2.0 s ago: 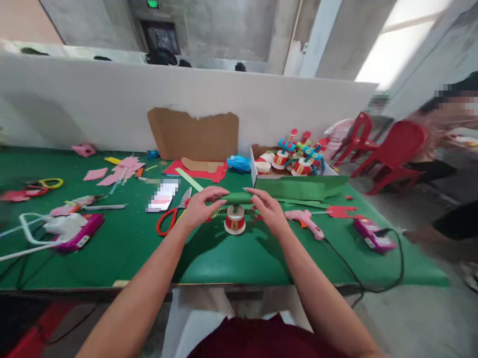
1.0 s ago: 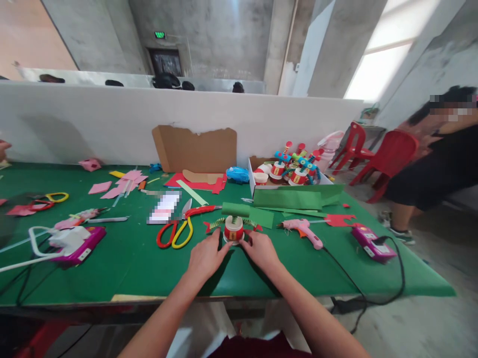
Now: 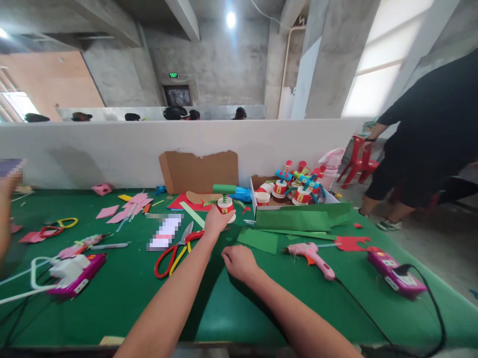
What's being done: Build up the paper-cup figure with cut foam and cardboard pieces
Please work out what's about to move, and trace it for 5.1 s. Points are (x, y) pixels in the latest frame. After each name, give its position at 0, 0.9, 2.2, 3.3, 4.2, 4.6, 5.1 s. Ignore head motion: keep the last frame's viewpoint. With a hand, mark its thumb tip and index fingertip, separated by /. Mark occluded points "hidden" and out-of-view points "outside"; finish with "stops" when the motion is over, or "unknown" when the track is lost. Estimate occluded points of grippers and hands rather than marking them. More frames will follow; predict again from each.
left hand: (234, 211)/(223, 209) (215, 207)/(217, 203) (220, 204)/(229, 195) (214, 199)/(225, 186) (219, 210)/(234, 192) (220, 211)/(231, 193) (223, 211)/(233, 194)

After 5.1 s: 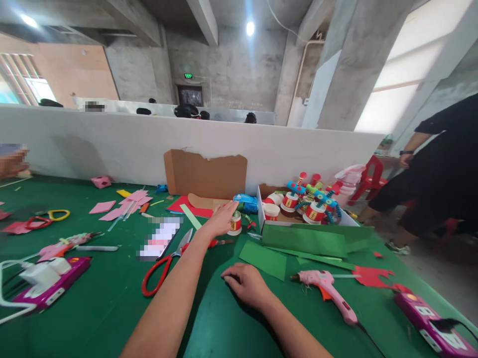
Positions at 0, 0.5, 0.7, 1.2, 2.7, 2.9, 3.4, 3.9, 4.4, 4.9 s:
small green rectangular sheet: (263, 260) (263, 260) (263, 260) (263, 260) (250, 254) (246, 251) (251, 252) (242, 268) (248, 254) (240, 272)
left hand: (226, 221)/(239, 203) (225, 223)/(239, 204) (225, 223)/(239, 204) (222, 213)/(235, 192) (236, 249)/(238, 253) (235, 244)/(239, 247) (240, 243)/(243, 241) (205, 228)/(206, 231) (201, 264)/(200, 274) (229, 262)/(227, 256)
right hand: (226, 278)/(218, 279) (226, 277)/(218, 279) (226, 278)/(218, 279) (226, 278)/(218, 279) (246, 259)/(246, 245) (254, 251)/(248, 250) (252, 253)/(249, 254) (247, 267)/(249, 274) (252, 259)/(251, 248) (245, 265)/(242, 271)

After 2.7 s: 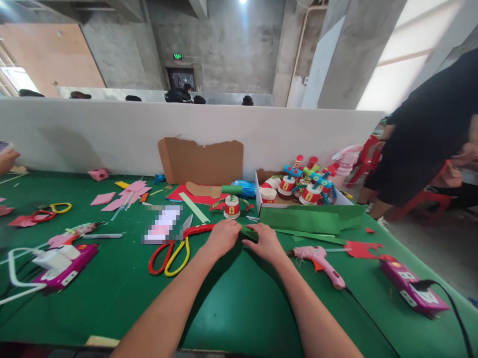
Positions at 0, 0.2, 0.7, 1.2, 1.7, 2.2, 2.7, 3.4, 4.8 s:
small green rectangular sheet: (249, 235) (245, 233) (249, 233) (242, 248) (248, 235) (240, 250) (226, 223) (213, 195) (213, 195)
left hand: (235, 231)/(238, 235) (234, 226)/(238, 229) (239, 225)/(242, 223) (204, 212)/(205, 215) (202, 245)/(202, 254) (228, 241)/(226, 236) unknown
right hand: (244, 240)/(245, 227) (252, 232)/(246, 231) (250, 233)/(248, 235) (246, 246)/(248, 252) (251, 239)/(250, 230) (244, 244)/(241, 249) (238, 240)/(234, 245) (242, 233)/(242, 246) (249, 226)/(244, 231)

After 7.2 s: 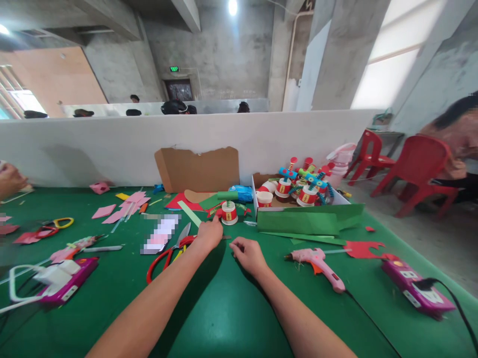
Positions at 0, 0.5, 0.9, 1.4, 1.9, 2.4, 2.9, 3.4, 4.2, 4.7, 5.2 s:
red rectangular strip: hidden (247, 250) (247, 251) (224, 221) (237, 242) (235, 224) (236, 213) (244, 223) (238, 222) (238, 223) (244, 224)
left hand: (215, 229)/(218, 226) (230, 273)/(249, 277) (242, 231)/(238, 232) (212, 214)/(207, 218) (228, 223)/(225, 232) (224, 221)/(225, 224) (226, 227)/(232, 224) (237, 239)/(243, 242) (235, 234)/(235, 237) (237, 237)/(237, 242) (235, 239)/(242, 239)
right hand: (231, 244)/(230, 252) (236, 235)/(234, 236) (235, 237)/(231, 244) (247, 221)/(245, 229) (235, 238)/(237, 242) (249, 223)/(251, 229) (250, 221)/(248, 226) (242, 228)/(243, 238) (235, 234)/(235, 232) (235, 233)/(236, 233) (241, 229)/(240, 232)

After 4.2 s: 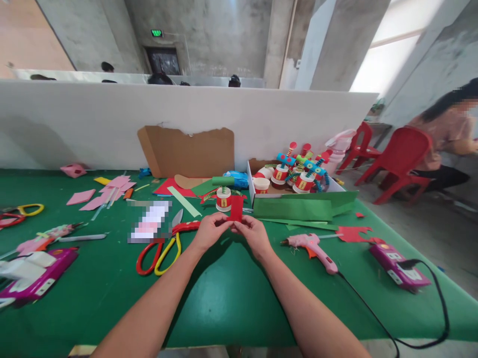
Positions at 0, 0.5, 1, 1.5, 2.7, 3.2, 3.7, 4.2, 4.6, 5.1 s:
red rectangular strip: (236, 209) (236, 210) (242, 211) (238, 212) (231, 213) (230, 211) (226, 211) (230, 211) (227, 212) (233, 207)
right hand: (232, 222)/(232, 219) (233, 220)/(233, 220) (240, 216)/(237, 219) (239, 215)/(234, 219) (229, 224)/(230, 226) (231, 219)/(231, 226) (229, 222)/(228, 225) (230, 222)/(230, 226) (231, 221)/(231, 224) (235, 217)/(234, 220)

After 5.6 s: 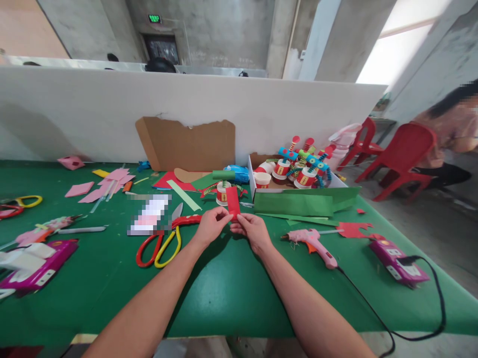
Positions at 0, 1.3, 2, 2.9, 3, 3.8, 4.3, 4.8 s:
large scissors with red and yellow handles: (163, 241) (163, 241) (163, 241) (162, 224) (174, 222) (217, 241) stops
left hand: (233, 215)/(228, 220) (236, 218)/(230, 223) (235, 216)/(233, 225) (150, 242)/(150, 220) (170, 238)/(169, 217) (214, 246)/(219, 235) (217, 245)/(220, 235) (213, 246)/(219, 237)
right hand: (234, 213)/(234, 216) (235, 216)/(235, 218) (238, 212)/(239, 215) (240, 213)/(243, 214) (243, 211)/(245, 212) (249, 208)/(249, 209) (245, 210)/(245, 211) (245, 210)/(244, 212)

